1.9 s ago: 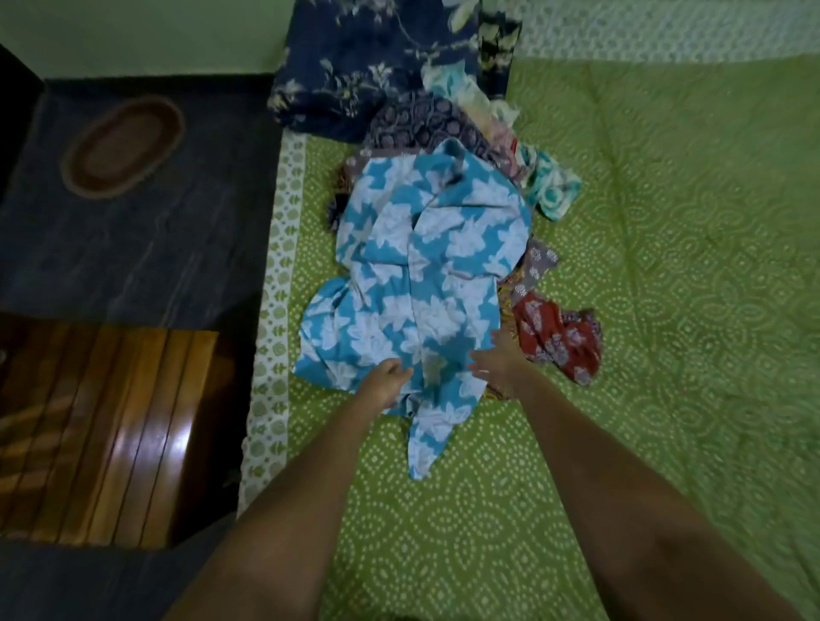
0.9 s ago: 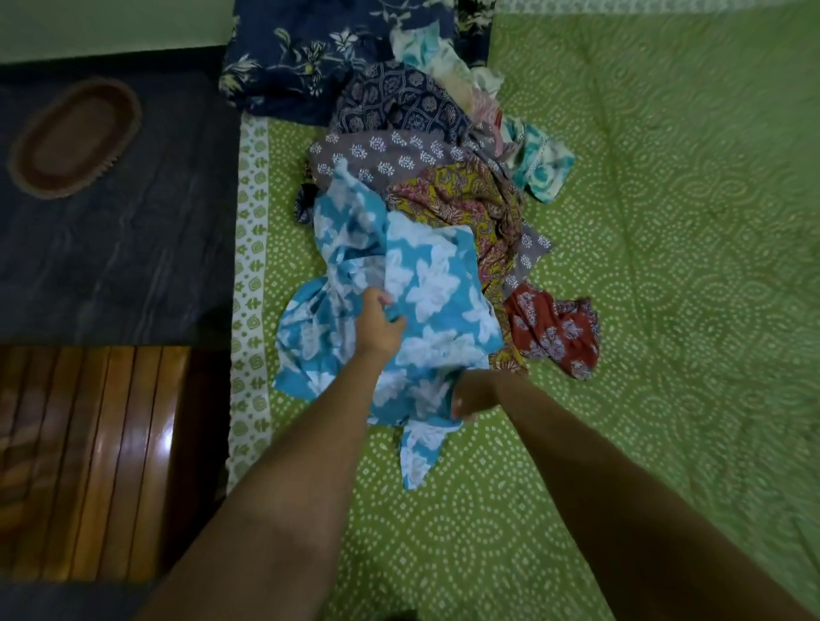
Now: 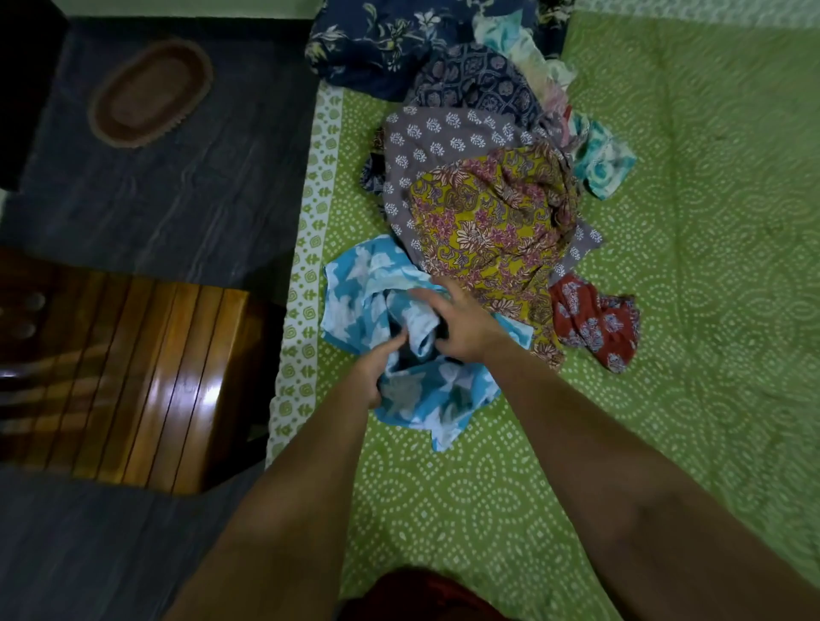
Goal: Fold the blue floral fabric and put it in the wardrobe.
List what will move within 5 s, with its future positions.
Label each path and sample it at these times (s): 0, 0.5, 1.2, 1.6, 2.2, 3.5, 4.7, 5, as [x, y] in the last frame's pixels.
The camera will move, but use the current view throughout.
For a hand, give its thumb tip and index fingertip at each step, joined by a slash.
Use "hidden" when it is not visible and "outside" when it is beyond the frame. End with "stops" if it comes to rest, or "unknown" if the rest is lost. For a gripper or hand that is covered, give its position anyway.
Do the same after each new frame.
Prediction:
blue floral fabric: [413, 343] [396, 443] hidden hidden hidden outside [791, 562] [729, 425]
left hand: [411, 327]/[423, 345] [373, 402]/[389, 416] unknown
right hand: [434, 338]/[415, 293] [404, 374]/[426, 382] unknown

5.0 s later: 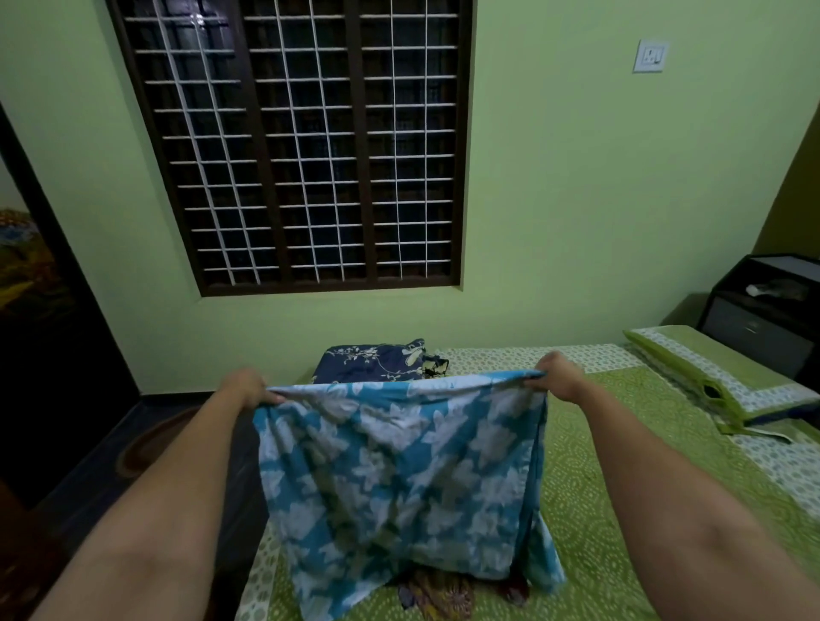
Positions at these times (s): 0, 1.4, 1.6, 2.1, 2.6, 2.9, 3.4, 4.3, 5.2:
blue floral fabric: [405, 480] [417, 350] [410, 364] [386, 381] [375, 376] [477, 451] [683, 553] [704, 455] [643, 511]
left hand: [282, 403]/[264, 406] [441, 179]/[443, 176] [435, 188]/[446, 174] [379, 213]/[381, 211] [342, 251]/[345, 250] [425, 296]/[423, 298] [585, 368]/[580, 361] [657, 329]/[642, 330] outside/[628, 614]
right hand: [523, 384]/[539, 392] [437, 177]/[431, 186] [425, 182]/[425, 194] [429, 270]/[405, 271] [466, 300]/[475, 290] [575, 324]/[584, 315] outside [776, 337]/[772, 334] outside

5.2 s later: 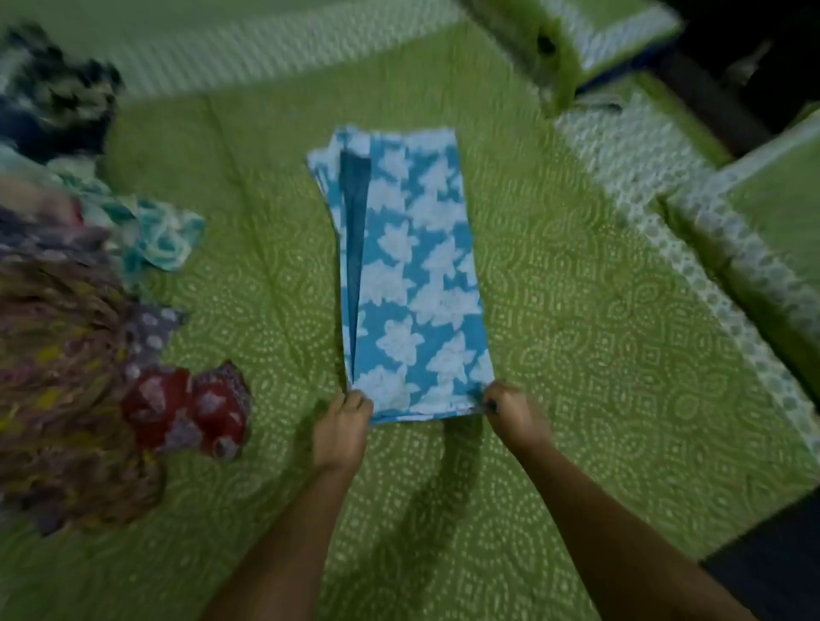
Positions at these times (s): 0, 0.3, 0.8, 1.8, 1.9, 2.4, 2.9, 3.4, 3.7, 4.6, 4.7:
blue floral fabric: [410, 275] [410, 270] [419, 311] [422, 413] [422, 413] [418, 416] [417, 427] [412, 437] [405, 432] [418, 421] [424, 412]
left hand: [358, 444]/[367, 431] [365, 429]/[382, 417] [382, 495]/[386, 499] [420, 340]/[402, 305] [420, 313]/[401, 282] [335, 304]/[325, 329] [247, 332]/[240, 337] [175, 395]/[169, 406] [146, 455]/[156, 472] [334, 334]/[335, 332] [347, 314]/[345, 308]
right hand: [490, 409]/[486, 405] [464, 415]/[461, 401] [490, 486]/[477, 481] [436, 328]/[443, 299] [442, 302]/[457, 278] [422, 354]/[430, 340] [412, 363]/[423, 344] [328, 428]/[338, 395] [297, 483]/[300, 433] [366, 351]/[370, 340] [372, 351]/[378, 339]

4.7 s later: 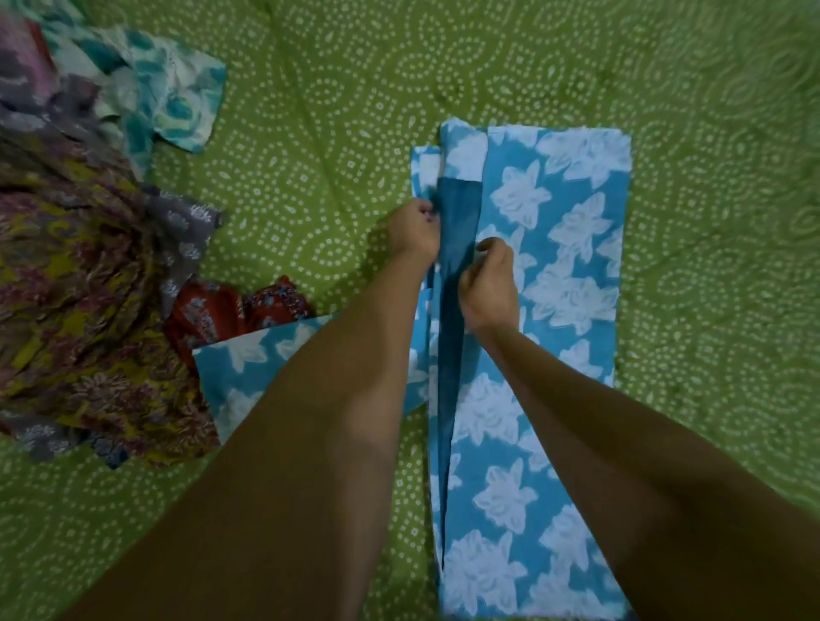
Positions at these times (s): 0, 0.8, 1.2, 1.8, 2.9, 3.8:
blue floral fabric: [532, 348] [531, 346] [526, 364] [514, 369] [506, 374] [507, 376]
left hand: [433, 216]/[428, 206] [410, 184]/[396, 166] [331, 310]/[337, 311] [337, 272]/[313, 276] [305, 308]/[320, 281] [212, 404]/[241, 398]
right hand: [469, 269]/[477, 252] [464, 269]/[484, 254] [404, 359]/[409, 322] [322, 439]/[302, 390] [408, 259]/[393, 262] [275, 447]/[260, 410]

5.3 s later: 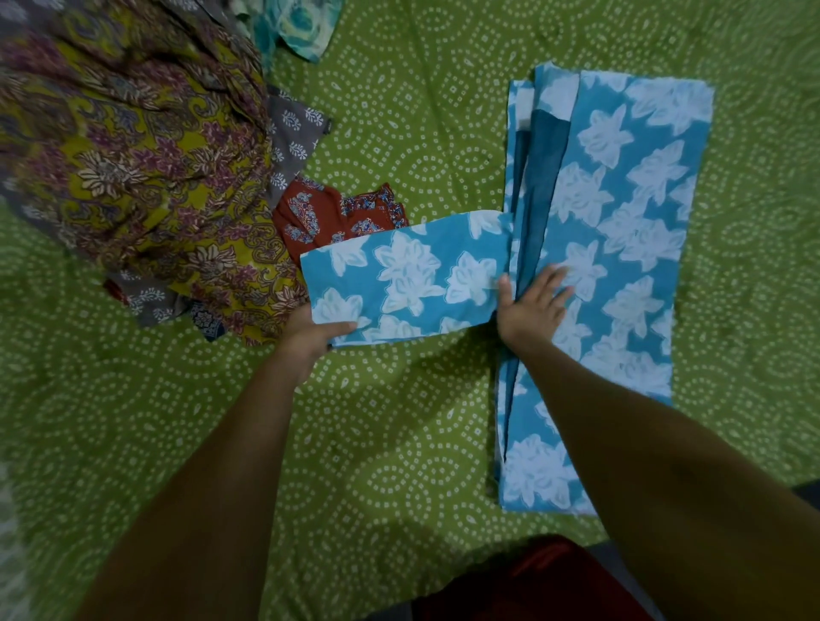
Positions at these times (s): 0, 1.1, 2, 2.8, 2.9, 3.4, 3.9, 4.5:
blue floral fabric: [584, 288] [602, 286] [587, 287] [602, 223] [599, 225] [604, 258] [592, 252] [593, 250]
left hand: [357, 327]/[347, 304] [575, 316]/[543, 270] [490, 409]/[529, 372] [536, 287]/[510, 319] [536, 307]/[515, 311] [543, 282]/[521, 306] [536, 254]/[518, 240] [537, 275]/[558, 256]
right hand: [509, 277]/[556, 267] [666, 343]/[661, 344] [680, 427]/[632, 399] [657, 300]/[638, 326] [651, 329]/[640, 350] [652, 307]/[654, 322] [667, 298]/[674, 290] [642, 302]/[619, 287]

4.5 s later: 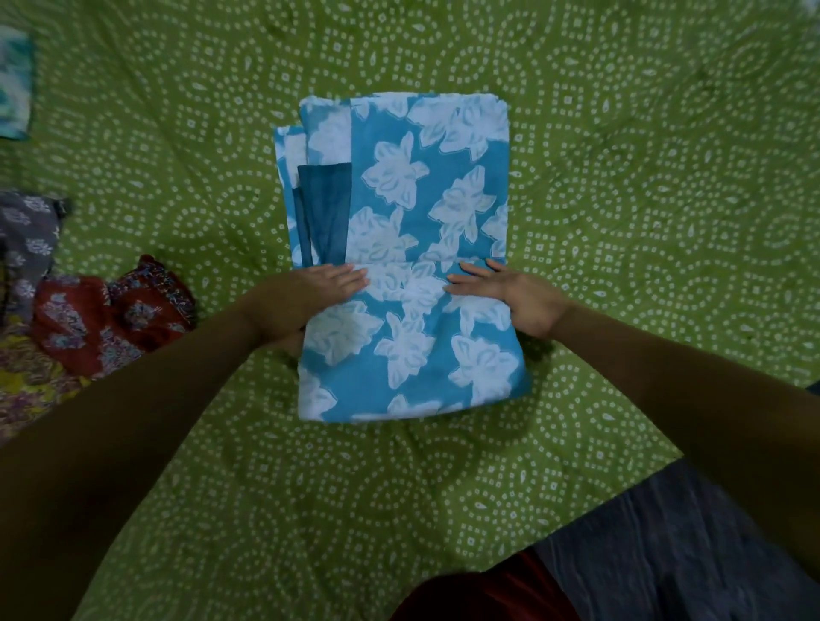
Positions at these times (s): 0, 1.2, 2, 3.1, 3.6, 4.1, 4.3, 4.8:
blue floral fabric: [405, 259] [401, 297] [403, 312] hidden hidden hidden hidden hidden
left hand: [337, 312]/[364, 279] [390, 287]/[364, 247] [315, 356]/[260, 320] unknown
right hand: [474, 302]/[448, 291] [409, 287]/[429, 246] [461, 310]/[468, 293] unknown

